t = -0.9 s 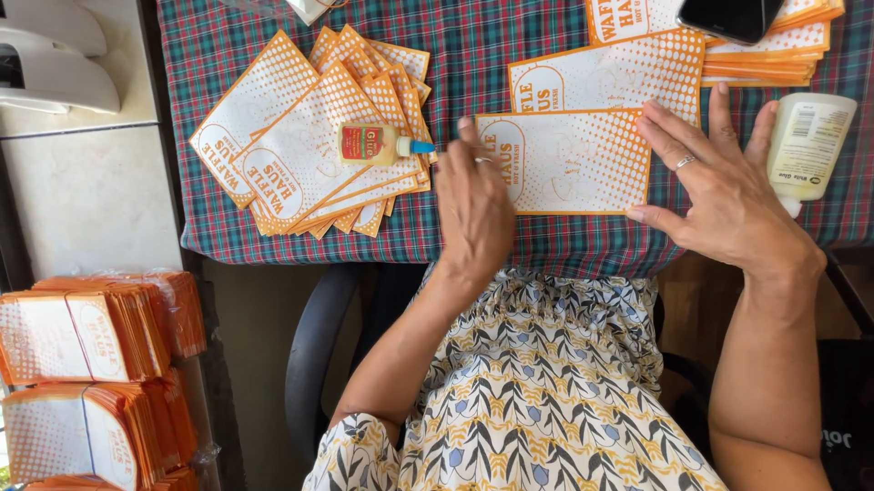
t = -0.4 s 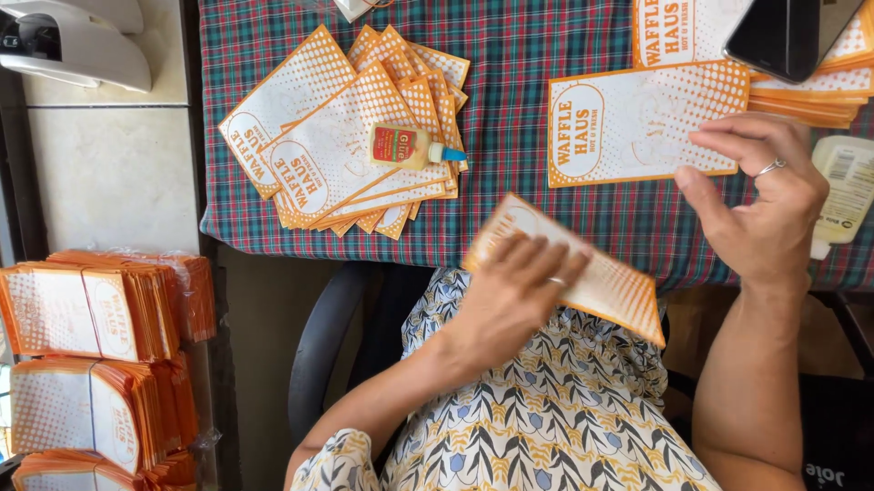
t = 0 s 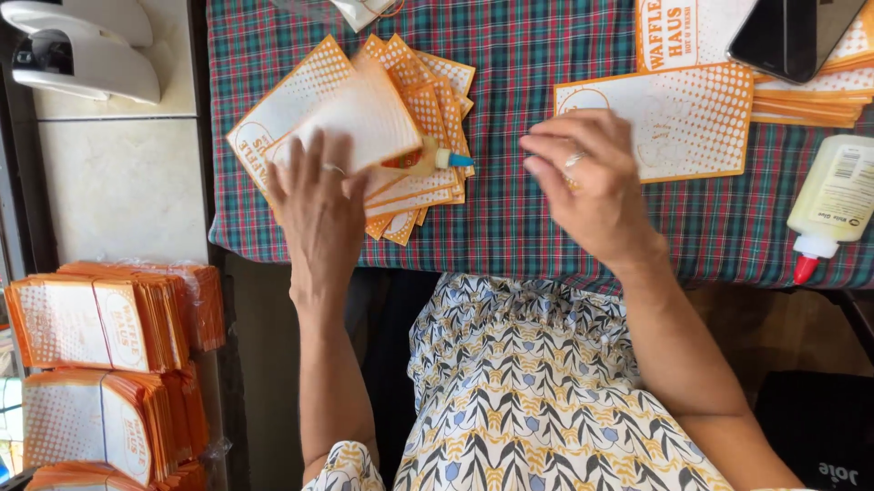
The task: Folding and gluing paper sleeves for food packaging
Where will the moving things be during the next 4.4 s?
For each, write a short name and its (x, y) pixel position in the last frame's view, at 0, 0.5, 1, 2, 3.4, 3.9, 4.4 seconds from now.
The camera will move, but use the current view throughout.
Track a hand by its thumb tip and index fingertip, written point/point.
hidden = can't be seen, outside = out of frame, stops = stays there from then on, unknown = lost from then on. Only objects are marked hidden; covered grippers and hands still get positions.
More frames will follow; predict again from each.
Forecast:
orange and white Waffle Haus paper sleeve: (654, 124) (641, 106) (621, 184) (612, 178) (600, 174) (608, 168) (617, 162)
large white glue bottle with red tip: (836, 199) (836, 199) (838, 203) (847, 188) (810, 246) (740, 246) (598, 232)
left hand: (360, 177)/(337, 135) (623, 206)/(639, 160) (615, 220)/(615, 189) (646, 196)/(652, 153) (639, 220)/(646, 135) (630, 188)/(653, 152) (642, 142)/(644, 173)
right hand: (528, 157)/(529, 141) (724, 213)/(702, 177) (818, 210)/outside (815, 197)/outside (787, 247)/(840, 253) (721, 247)/(761, 252) (584, 236)/(612, 222)

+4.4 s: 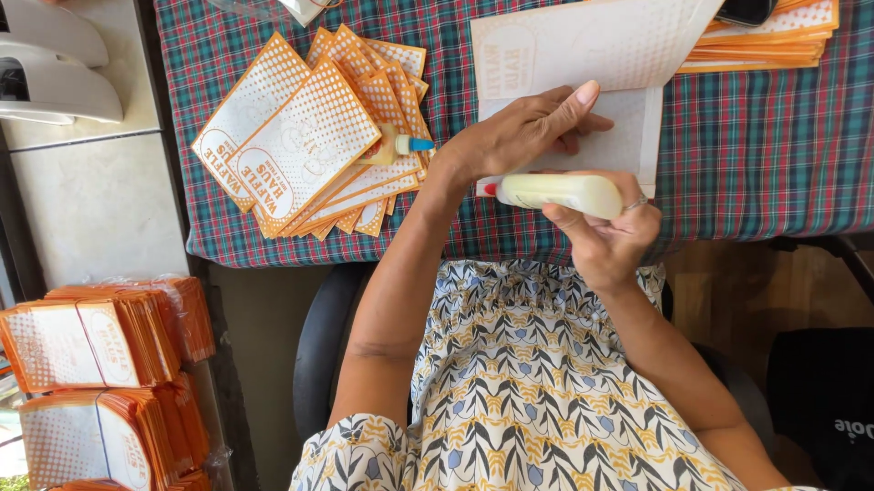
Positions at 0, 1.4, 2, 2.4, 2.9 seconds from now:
orange and white Waffle Haus paper sleeve: (569, 120) (572, 137) stops
large white glue bottle with red tip: (557, 194) (809, 117) stops
left hand: (590, 95)/(607, 133) (515, 194)/(528, 180) (525, 206)/(529, 182) (602, 145)/(610, 119) (483, 134)/(477, 89)
right hand: (551, 203)/(578, 186) (641, 189)/(643, 185) (647, 199)/(649, 125) (652, 198)/(654, 92) (653, 199)/(655, 92)

